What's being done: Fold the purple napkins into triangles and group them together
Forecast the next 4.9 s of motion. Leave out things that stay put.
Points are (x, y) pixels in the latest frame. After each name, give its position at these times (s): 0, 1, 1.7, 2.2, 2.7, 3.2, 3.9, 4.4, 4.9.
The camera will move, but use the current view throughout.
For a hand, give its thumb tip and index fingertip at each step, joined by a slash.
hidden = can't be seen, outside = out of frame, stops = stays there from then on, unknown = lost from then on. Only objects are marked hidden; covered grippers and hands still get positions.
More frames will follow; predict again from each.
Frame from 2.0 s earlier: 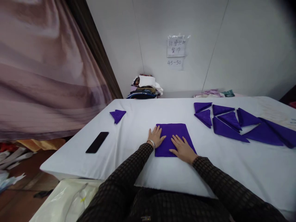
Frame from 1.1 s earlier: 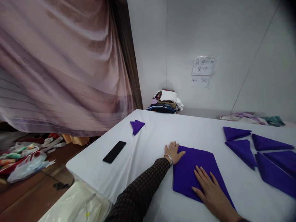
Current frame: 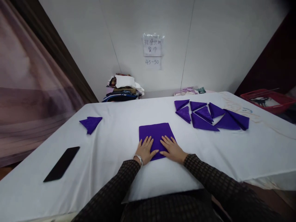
left hand: (157, 151)/(154, 139) (164, 159)/(161, 145) (152, 132)/(147, 127) unknown
right hand: (160, 153)/(160, 140) (152, 133)/(154, 126) (153, 134)/(156, 126) (150, 144)/(152, 133) (164, 151)/(166, 139) (164, 151)/(166, 139) (164, 151)/(166, 140) (134, 164)/(136, 147) (140, 192)/(136, 169)

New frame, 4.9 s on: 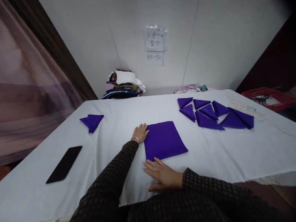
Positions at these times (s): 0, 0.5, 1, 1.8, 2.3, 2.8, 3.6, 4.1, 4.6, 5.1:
purple napkin: (164, 140) (164, 139) (150, 136) (151, 134) (170, 147) (171, 145) (169, 148) (166, 145) stops
left hand: (148, 130)/(147, 125) (159, 160)/(162, 156) (132, 139)/(134, 134) (145, 153)/(147, 151) (175, 173)/(176, 158) (173, 167)/(177, 162) (168, 163)/(169, 164) (152, 157)/(149, 147) (146, 158)/(146, 151) (145, 157)/(146, 151)
right hand: (150, 192)/(143, 169) (182, 137)/(179, 132) (172, 127)/(170, 123) (170, 138)/(166, 133) (189, 163)/(192, 147) (192, 162)/(188, 146) (184, 155)/(178, 153) (171, 137)/(168, 134) stops

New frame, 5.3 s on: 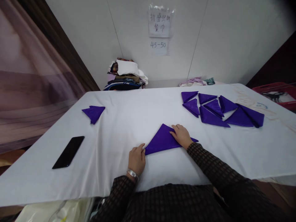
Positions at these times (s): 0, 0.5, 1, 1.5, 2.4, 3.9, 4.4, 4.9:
purple napkin: (166, 139) (167, 138) (171, 137) (171, 137) (171, 137) (170, 137) (168, 136) (171, 131)
left hand: (143, 150)/(145, 145) (159, 142)/(161, 136) (168, 136)/(167, 127) unknown
right hand: (171, 131)/(171, 127) (170, 131)/(171, 126) (166, 142)/(166, 129) (194, 144)/(192, 132) (185, 147)/(183, 137) (182, 167)/(172, 156) (177, 157)/(169, 153) (180, 134)/(179, 136)

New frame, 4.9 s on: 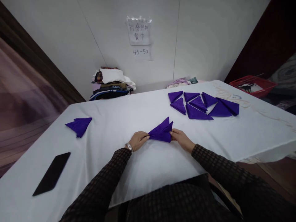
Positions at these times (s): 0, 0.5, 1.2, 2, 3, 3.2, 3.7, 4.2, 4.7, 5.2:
right hand: (169, 133)/(169, 135) (167, 125)/(168, 126) (164, 118)/(168, 120) (167, 119)/(168, 119) (167, 119)/(166, 117) (168, 119)/(166, 119) stops

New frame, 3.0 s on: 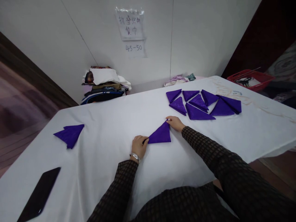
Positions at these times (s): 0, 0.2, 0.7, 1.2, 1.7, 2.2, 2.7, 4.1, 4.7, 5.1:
purple napkin: (161, 134) (161, 134) (161, 134) (162, 134) (162, 135) (162, 136) (162, 136) (160, 139) stops
left hand: (147, 139)/(149, 139) (148, 139)/(149, 139) (147, 139)/(149, 139) (146, 139)/(148, 139) (145, 139)/(146, 140) (145, 143)/(144, 141) (144, 142)/(145, 143) (141, 139)/(142, 138) (166, 146)/(161, 135) (164, 146)/(163, 135)
right hand: (167, 121)/(166, 119) (167, 121)/(166, 121) (167, 120)/(167, 121) (166, 121)/(166, 121) (167, 121)/(167, 121) (167, 121)/(167, 122) (166, 121)/(166, 121) (167, 124)/(167, 125) (167, 123)/(167, 124) (155, 144)/(152, 134)

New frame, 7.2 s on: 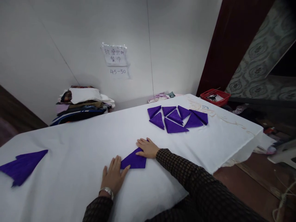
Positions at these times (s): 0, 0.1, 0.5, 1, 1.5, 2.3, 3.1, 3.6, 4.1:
left hand: (126, 167)/(120, 157) (124, 168)/(118, 158) (132, 163)/(124, 153) (128, 169)/(122, 159) (135, 163)/(128, 152) unknown

